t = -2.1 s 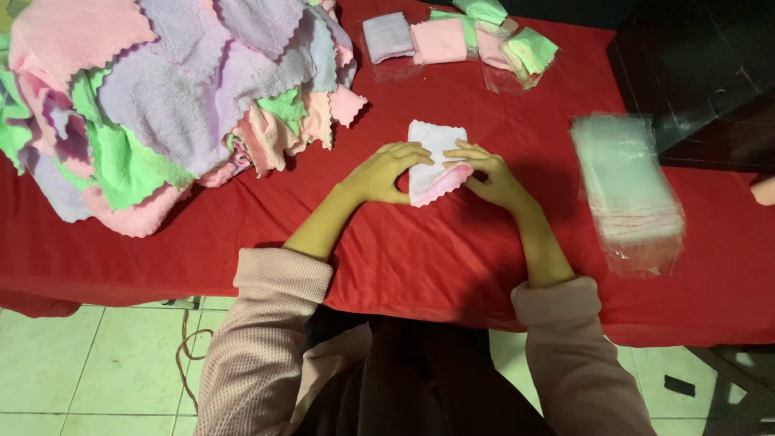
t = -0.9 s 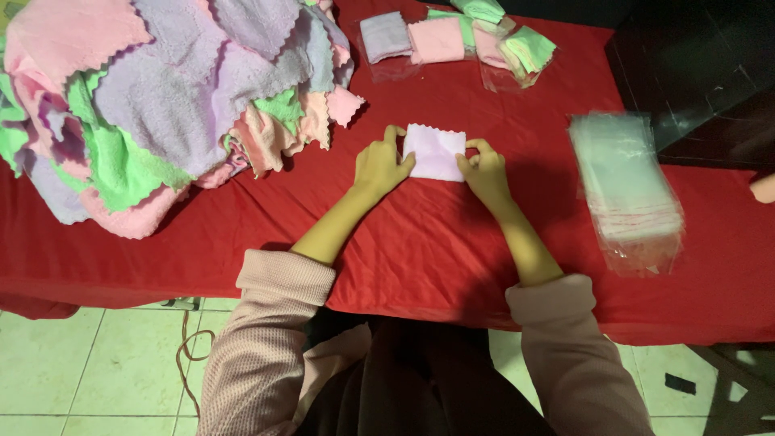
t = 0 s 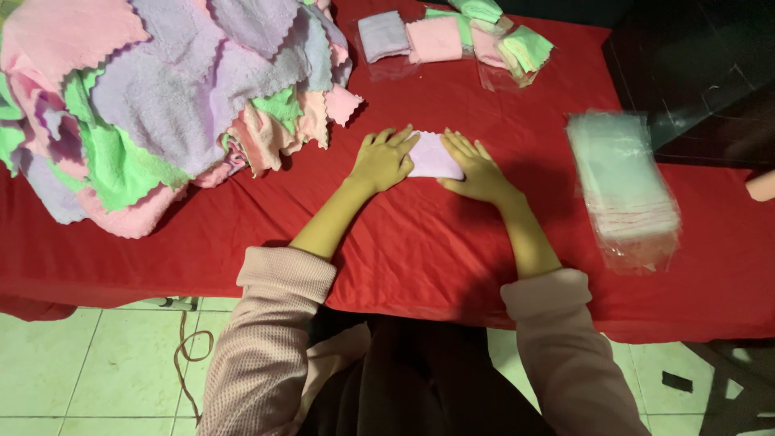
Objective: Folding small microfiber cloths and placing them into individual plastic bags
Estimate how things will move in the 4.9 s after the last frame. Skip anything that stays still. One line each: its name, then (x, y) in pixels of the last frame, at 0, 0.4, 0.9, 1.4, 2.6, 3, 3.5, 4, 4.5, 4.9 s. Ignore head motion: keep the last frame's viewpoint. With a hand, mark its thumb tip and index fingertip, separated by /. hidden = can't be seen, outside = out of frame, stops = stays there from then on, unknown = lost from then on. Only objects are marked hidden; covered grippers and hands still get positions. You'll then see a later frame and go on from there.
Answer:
lilac microfiber cloth: (432, 155) (438, 147) (435, 170) (427, 174) (440, 172) (439, 173) (431, 171) stops
clear plastic bag: hidden hidden hidden hidden (618, 163) (607, 151) (417, 109) (417, 105) (399, 101) (406, 100)
left hand: (407, 158)/(418, 139) (417, 167)/(412, 144) (410, 166)/(396, 176) (422, 191)/(435, 166) (425, 198)/(438, 169) (425, 200)/(439, 169) (417, 140)/(416, 114) (398, 127)/(399, 99) stops
right hand: (440, 184)/(439, 138) (455, 152)/(453, 146) (460, 145)/(469, 140) (436, 179)/(433, 148) (606, 162)/(598, 161) (593, 147)/(590, 140) (419, 165)/(407, 142) (467, 139)/(474, 127) (451, 141)/(443, 133) (456, 141)/(442, 133)

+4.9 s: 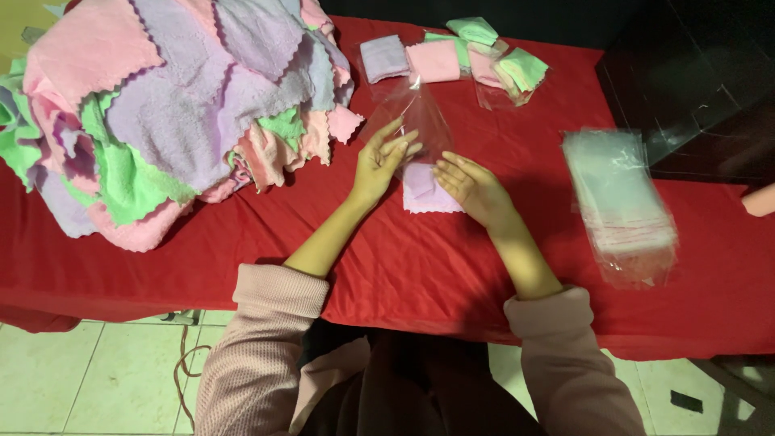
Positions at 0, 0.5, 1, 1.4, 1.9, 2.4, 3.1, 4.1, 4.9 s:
lilac microfiber cloth: (430, 189) (430, 189) (430, 189) (430, 189) (430, 189) (436, 187) (474, 160) (439, 179) (438, 191)
clear plastic bag: (409, 121) (417, 122) (429, 121) (431, 117) (436, 114) (415, 124) (404, 121) (422, 114) (421, 120)
left hand: (404, 145)/(401, 118) (408, 147)/(405, 118) (441, 184)/(431, 154) (429, 171)/(420, 149) (419, 155)/(412, 154) (398, 147)/(392, 149) (390, 143)/(383, 145) (430, 170)/(423, 162) (427, 166)/(393, 133)
right hand: (457, 160)/(444, 152) (457, 165)/(445, 157) (459, 157)/(454, 154) (459, 158)/(455, 156) (461, 156)/(449, 150) (455, 195)/(481, 190) (490, 145)/(483, 140) (458, 157)/(451, 155) (442, 161)/(438, 169)

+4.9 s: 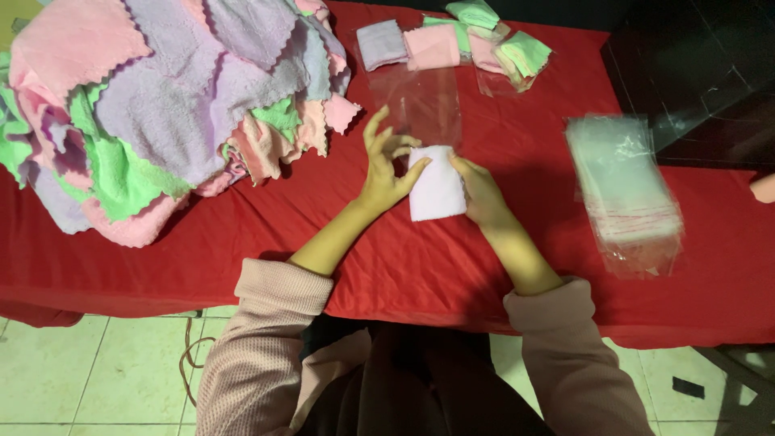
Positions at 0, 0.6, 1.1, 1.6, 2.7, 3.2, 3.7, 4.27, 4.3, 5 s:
lilac microfiber cloth: (436, 183) (437, 173) (428, 165) (420, 137) (411, 141) (417, 139) (455, 118) (431, 29) stops
clear plastic bag: (419, 109) (413, 105) (403, 104) (390, 104) (414, 150) (418, 149) (454, 126) (433, 41) stops
left hand: (425, 157)/(390, 123) (419, 149)/(375, 119) (415, 142)/(406, 127) (413, 139)/(400, 130) (427, 158)/(417, 160) (423, 156)/(406, 143) (406, 162)/(383, 135) (407, 165)/(384, 136) (407, 165)/(384, 136) (332, 112)/(334, 114)
right hand: (441, 151)/(437, 159) (454, 148)/(459, 143) (446, 153)/(466, 153) (447, 154)/(464, 146) (432, 163)/(429, 156) (435, 160)/(445, 156) (464, 137)/(473, 132) (463, 104)/(473, 99) (465, 108)/(475, 101) (461, 159)/(462, 144)

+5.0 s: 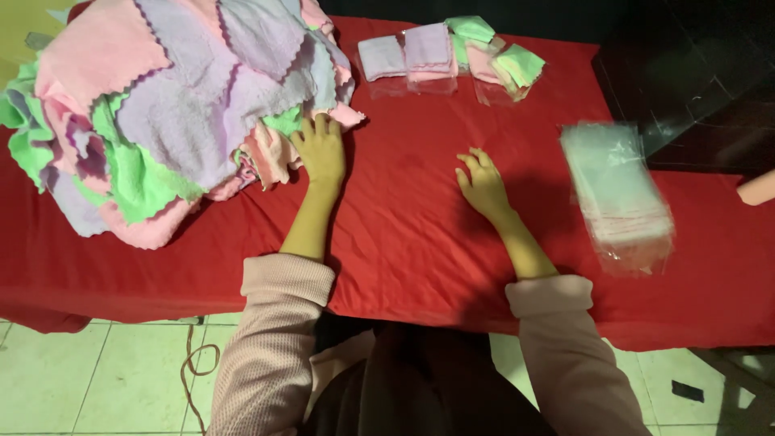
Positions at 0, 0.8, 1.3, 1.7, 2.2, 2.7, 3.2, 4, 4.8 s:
pink and lilac microfiber cloth: (343, 117) (378, 164) (416, 157) (417, 162) (419, 164) (431, 157) (435, 170) (429, 194) (448, 174)
left hand: (332, 125)/(334, 127) (437, 182)/(433, 172) (410, 178)/(396, 170) (388, 167)/(366, 141) (388, 175)/(378, 157) (400, 168)/(388, 147) (371, 159)/(359, 149) (368, 157)/(371, 144) (368, 172)/(367, 155)
right hand: (457, 169)/(458, 155) (432, 171)/(431, 161) (493, 139)/(486, 143) (479, 145)/(495, 125) (434, 185)/(441, 151) (473, 148)/(465, 152) (494, 155)/(505, 131) (497, 160)/(496, 153) (520, 160)/(510, 158)

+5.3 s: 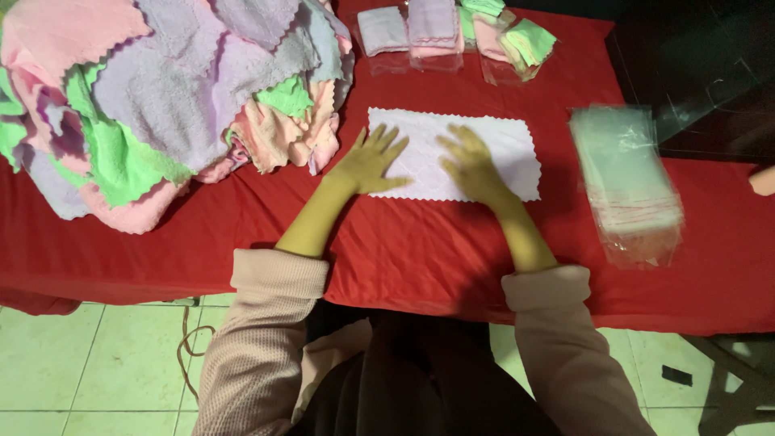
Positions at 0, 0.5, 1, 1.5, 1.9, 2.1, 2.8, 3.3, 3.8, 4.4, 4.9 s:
left hand: (411, 182)/(408, 141) (404, 193)/(391, 133) (402, 175)/(377, 124) (401, 176)/(376, 125) (398, 176)/(374, 125) (393, 155)/(377, 116) (376, 151)/(385, 142) (378, 149)/(387, 132) (381, 180)/(373, 127) (415, 172)/(405, 109) (419, 166)/(428, 138)
right hand: (444, 156)/(436, 141) (496, 147)/(511, 129) (513, 318)/(501, 305) (476, 306)/(479, 287) (462, 332)/(467, 303) (431, 226)/(450, 234) (418, 156)/(417, 132) (490, 140)/(510, 126) (462, 148)/(473, 126) (441, 126)/(420, 131) (437, 143)/(440, 127)

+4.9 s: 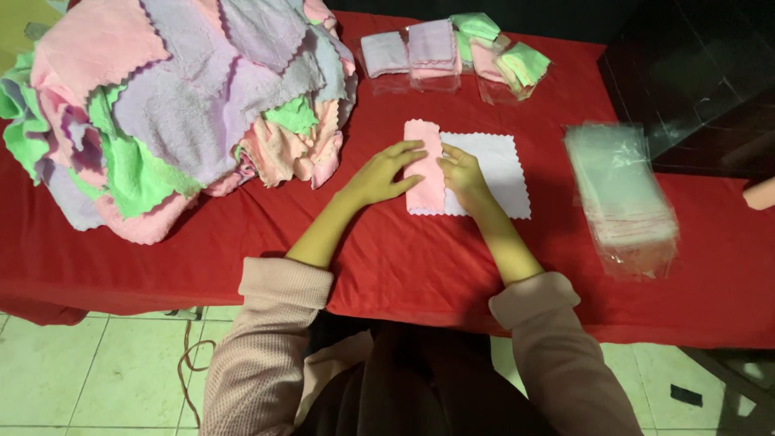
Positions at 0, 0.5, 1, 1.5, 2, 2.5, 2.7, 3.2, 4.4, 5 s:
pink and lilac microfiber cloth: (464, 173) (466, 173) (466, 176) (465, 175) (462, 174) (457, 174) (444, 175) (438, 175) stops
left hand: (421, 180)/(430, 154) (424, 197)/(430, 166) (428, 210)/(430, 164) (424, 215)/(428, 169) (423, 226)/(431, 175) (430, 194)/(428, 170) (422, 167)/(426, 154) (426, 168)/(419, 158) (425, 210)/(431, 168) (405, 190)/(423, 153)
right hand: (439, 159)/(441, 144) (443, 164)/(447, 139) (451, 168)/(455, 146) (422, 163)/(424, 144) (499, 160)/(523, 139) (475, 155)/(476, 129) (447, 158)/(443, 135) (437, 154)/(425, 136) (447, 158)/(457, 135) (465, 172)/(469, 137)

